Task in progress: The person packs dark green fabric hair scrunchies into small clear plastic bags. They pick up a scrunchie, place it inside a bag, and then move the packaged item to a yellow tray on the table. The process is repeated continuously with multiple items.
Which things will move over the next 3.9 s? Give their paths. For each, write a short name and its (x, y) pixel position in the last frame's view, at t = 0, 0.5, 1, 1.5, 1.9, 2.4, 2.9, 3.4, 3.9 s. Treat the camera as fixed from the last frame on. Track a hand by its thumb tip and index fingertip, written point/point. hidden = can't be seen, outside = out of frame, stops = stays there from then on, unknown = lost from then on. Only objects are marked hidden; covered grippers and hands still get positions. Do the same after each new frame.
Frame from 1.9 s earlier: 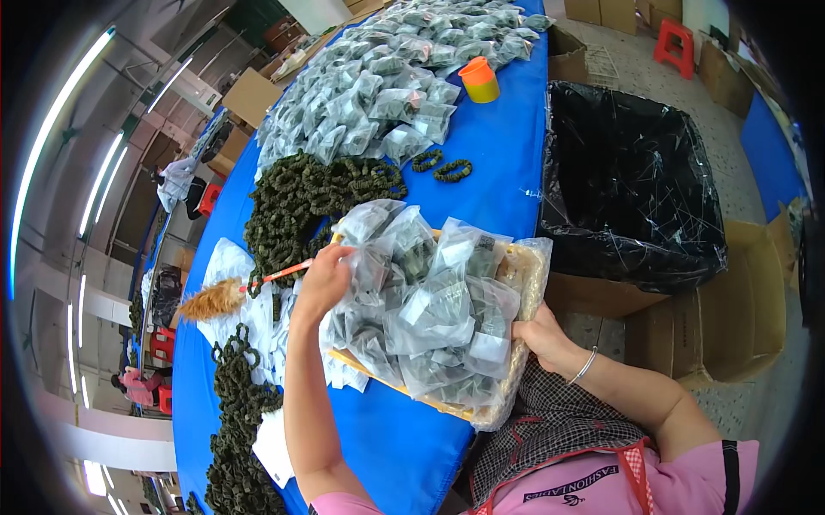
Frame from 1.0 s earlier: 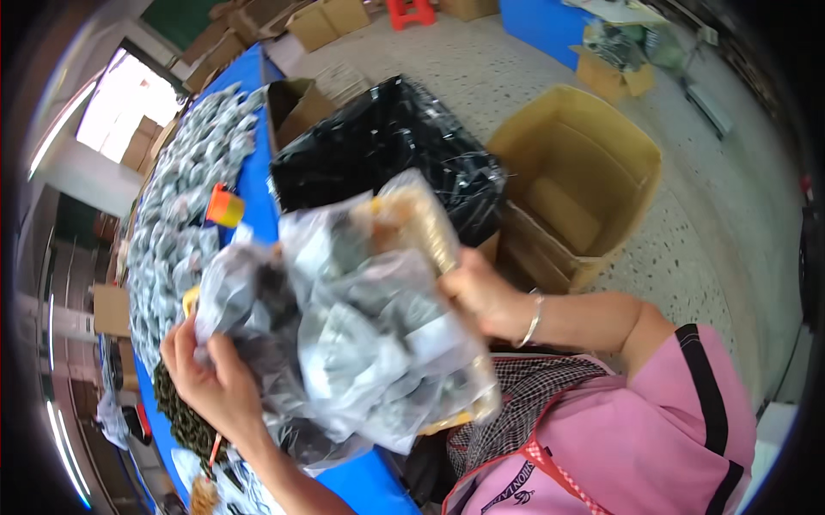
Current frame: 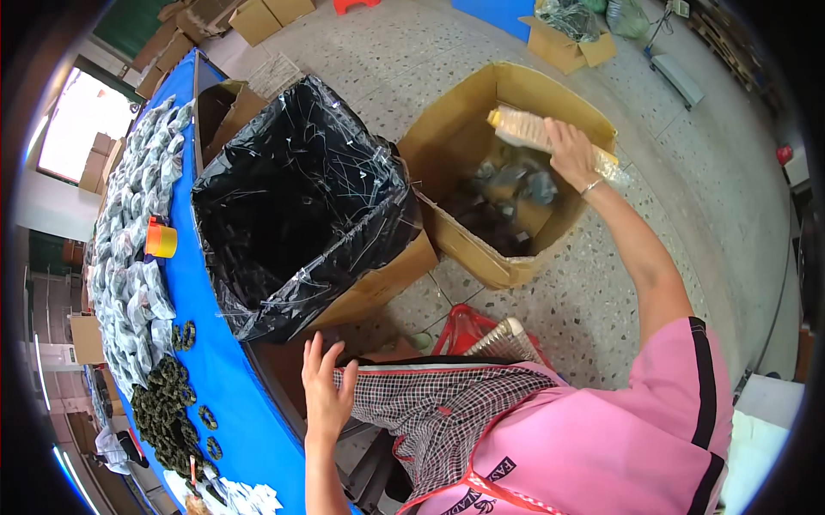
yellow plastic tray: (548, 142) (576, 91) (193, 301) outside outside outside outside (236, 453) (228, 397)
left hand: (352, 368)/(340, 347) (300, 491)/(290, 481) (319, 499)/(316, 496) outside outside outside outside (271, 508)/(268, 499) outside
right hand: (559, 140)/(551, 121) (659, 112)/(669, 97) (299, 245)/(283, 220) outside/(269, 504) (398, 294)/(387, 291) (424, 320)/(417, 319) (311, 511)/outside (249, 447)/(250, 443) (229, 376)/(224, 335)

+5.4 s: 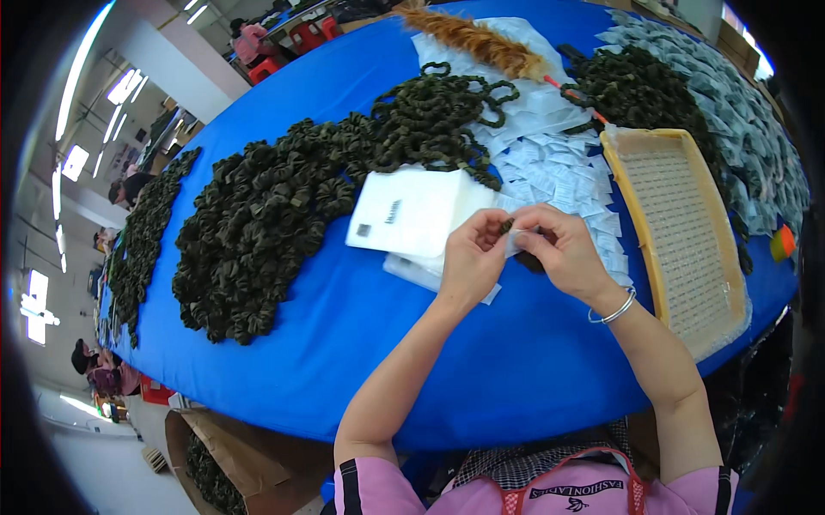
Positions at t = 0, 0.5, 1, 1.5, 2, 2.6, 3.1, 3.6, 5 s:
large dark green scrunchie: hidden (292, 217) (494, 310) (551, 338) (549, 334) (525, 402) (526, 398) (526, 388) (496, 315)
thin dark green scrunchie: (526, 251) (534, 301) (531, 358) (567, 374) (567, 370) hidden hidden hidden hidden
small white sachet: (513, 239) (533, 274) (518, 315) (559, 335) (557, 330) (534, 401) (533, 396) (525, 370) (510, 302)
clear plastic bag: hidden hidden hidden (406, 217) (399, 206) (506, 334) (503, 329) (506, 328) (527, 335)
left hand: (514, 233)/(511, 222) (308, 213)/(295, 211) (476, 322)/(494, 301) (431, 231)/(422, 217) (379, 217)/(381, 218) (509, 371)/(511, 366) (499, 361)/(510, 354) (528, 365)/(527, 362) (551, 401)/(536, 364)
right hand: (518, 241)/(515, 236) (529, 276)/(529, 261) (519, 326)/(526, 302) (564, 342)/(570, 318) (566, 335)/(571, 311) (535, 418)/(536, 389) (534, 410)/(537, 384) (534, 381)/(552, 331) (515, 330)/(510, 324)

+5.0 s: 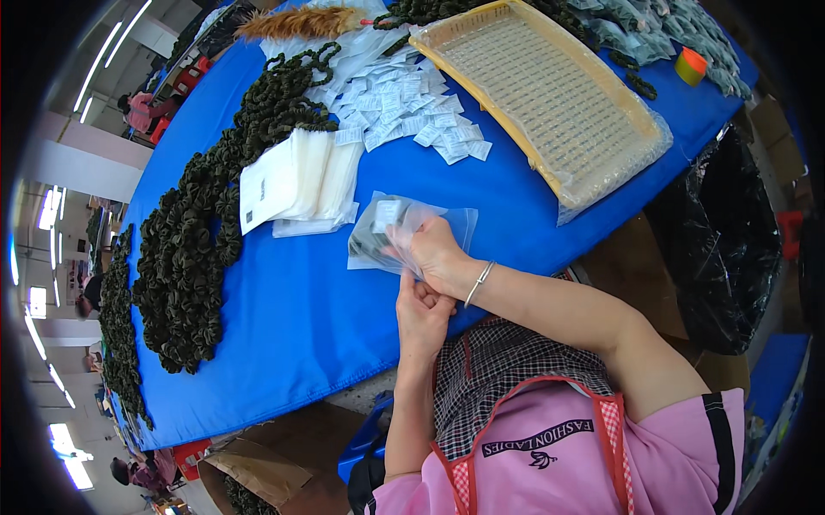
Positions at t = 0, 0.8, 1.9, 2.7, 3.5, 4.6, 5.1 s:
large dark green scrunchie: (380, 232) (398, 240) (416, 221) (448, 255) (460, 266) (409, 264) (507, 149)
small white sachet: (388, 215) (399, 238) (413, 222) (453, 256) (460, 270) (403, 269) (504, 147)
clear plastic bag: (410, 236) (412, 254) (435, 244) (451, 253) (462, 263) (411, 264) (507, 149)
left hand: (457, 289)/(429, 260) (403, 301)/(421, 303) (387, 305)/(369, 273) (424, 289)/(430, 293) (426, 278)/(427, 301) (389, 296)/(401, 312) (404, 294)/(399, 291)
right hand: (386, 233)/(386, 232) (430, 313)/(426, 303) (704, 204)/(705, 206) (478, 280)/(479, 249) (486, 246)/(502, 226) (516, 251)/(524, 251) (524, 148)/(551, 118)

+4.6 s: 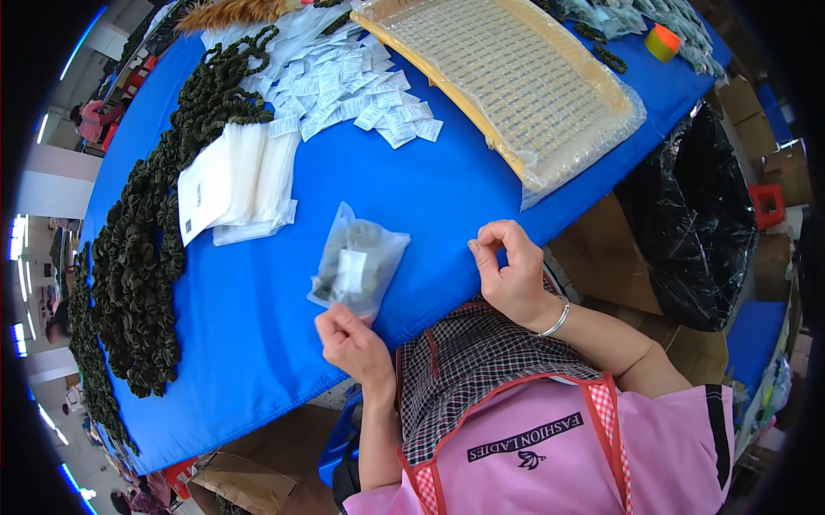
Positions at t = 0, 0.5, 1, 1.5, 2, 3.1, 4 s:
large dark green scrunchie: (357, 264) (460, 128) (500, 35) stops
small white sachet: (351, 270) (455, 126) hidden hidden hidden hidden hidden
clear plastic bag: (358, 264) (460, 128) (500, 35) stops
large dark green scrunchie: hidden hidden hidden hidden hidden (339, 234) (371, 224)
thin dark green scrunchie: hidden hidden hidden (249, 121) (348, 154) (372, 252) (391, 247)
small white sachet: hidden hidden (372, 114) (374, 123) (352, 147) (360, 213) (382, 214)
left hand: (337, 304)/(353, 319) (353, 301)/(348, 297) (363, 295)/(358, 291) (259, 126)/(250, 122) (260, 163)/(260, 161) (345, 243)/(338, 226) (227, 191)/(224, 194)
right hand: (474, 243)/(483, 244) (479, 127)/(510, 91) (376, 125)/(369, 114) (369, 134)/(370, 119) (354, 157)/(344, 148) (349, 209)/(360, 214) (366, 216)/(365, 192)

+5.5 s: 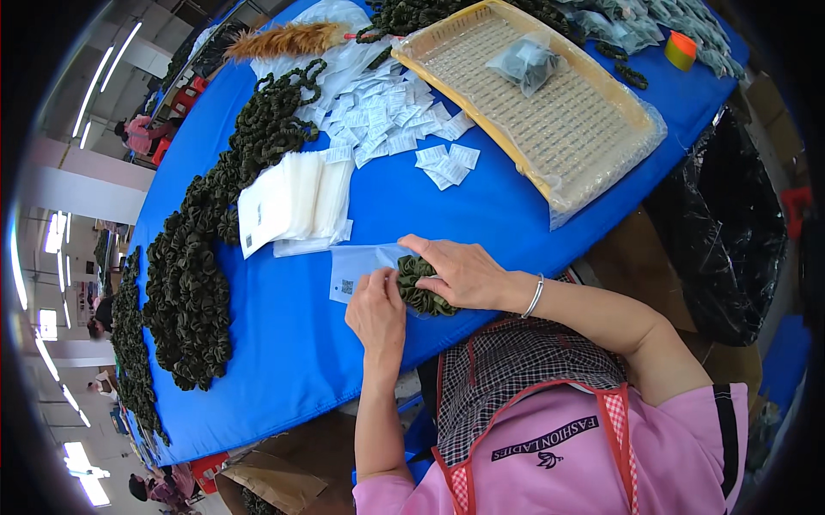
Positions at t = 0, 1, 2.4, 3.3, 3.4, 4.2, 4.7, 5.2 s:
large dark green scrunchie: (421, 285) (450, 234) (421, 234) (429, 241) (433, 238) (453, 261) (448, 262) (551, 103)
small white sachet: hidden (458, 207) (429, 234) (429, 246) (436, 244) (461, 270) (455, 273) (545, 109)
clear plastic bag: (367, 273) (396, 209) (425, 252) (443, 256) (448, 255) (451, 262) (448, 258) (551, 103)
left hand: (390, 271)/(387, 272) (428, 268)/(414, 265) (420, 289)/(426, 301) (422, 296)/(437, 300) (424, 299)/(431, 296) (426, 295)/(428, 299) (419, 277)/(417, 297) (420, 287)/(410, 289)
right hand: (422, 285)/(405, 240) (431, 214)/(436, 198) (467, 247)/(470, 231) (729, 190)/(727, 185) (752, 262)/(755, 247) (485, 241)/(490, 253) (486, 236)/(498, 218) (566, 127)/(597, 96)

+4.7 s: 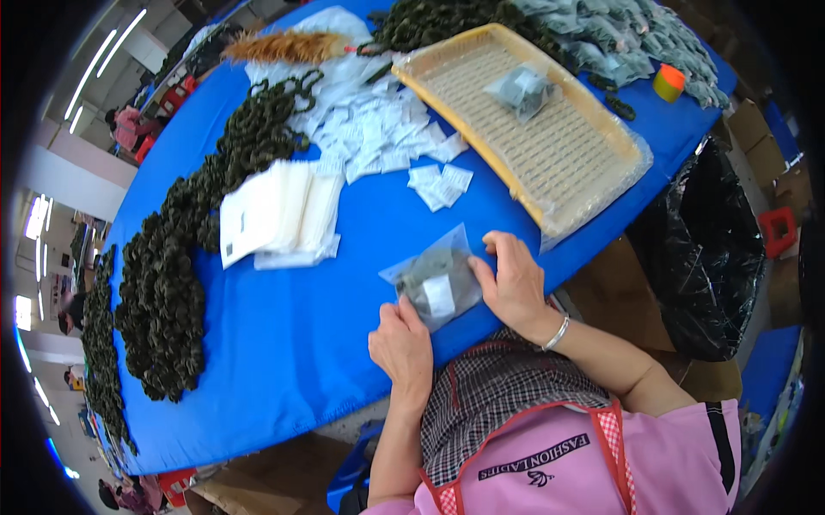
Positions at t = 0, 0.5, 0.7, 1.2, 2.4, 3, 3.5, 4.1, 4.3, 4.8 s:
large dark green scrunchie: (432, 283) (546, 130) (572, 143) stops
small white sachet: (438, 295) (539, 136) hidden hidden (574, 143) stops
clear plastic bag: (433, 279) (546, 130) (572, 143) stops
large dark green scrunchie: hidden hidden hidden hidden (361, 277) (356, 277) (356, 277) (357, 284) (358, 289) (393, 302)
thin dark green scrunchie: hidden hidden hidden hidden hidden (298, 107) (344, 144) (403, 272) (370, 282) hidden
small white sachet: hidden hidden hidden (349, 170) (381, 270) (389, 218) (384, 217) (403, 247) (353, 264) (382, 290)
left hand: (405, 296)/(401, 317) (405, 307)/(395, 308) (411, 304)/(402, 304) (270, 302)/(265, 301) (351, 287)/(354, 279) (308, 118)/(304, 111) (324, 138)/(331, 140) (317, 280)/(319, 275) (323, 277)/(327, 276) (366, 292)/(363, 279)
right hand: (476, 258)/(488, 240) (563, 155)/(596, 126) (408, 203)/(402, 189) (354, 166)/(348, 161) (374, 275)/(376, 267) (392, 223)/(387, 214) (388, 220)/(388, 211) (394, 252)/(388, 237) (349, 265)/(345, 256) (377, 273)/(368, 274)

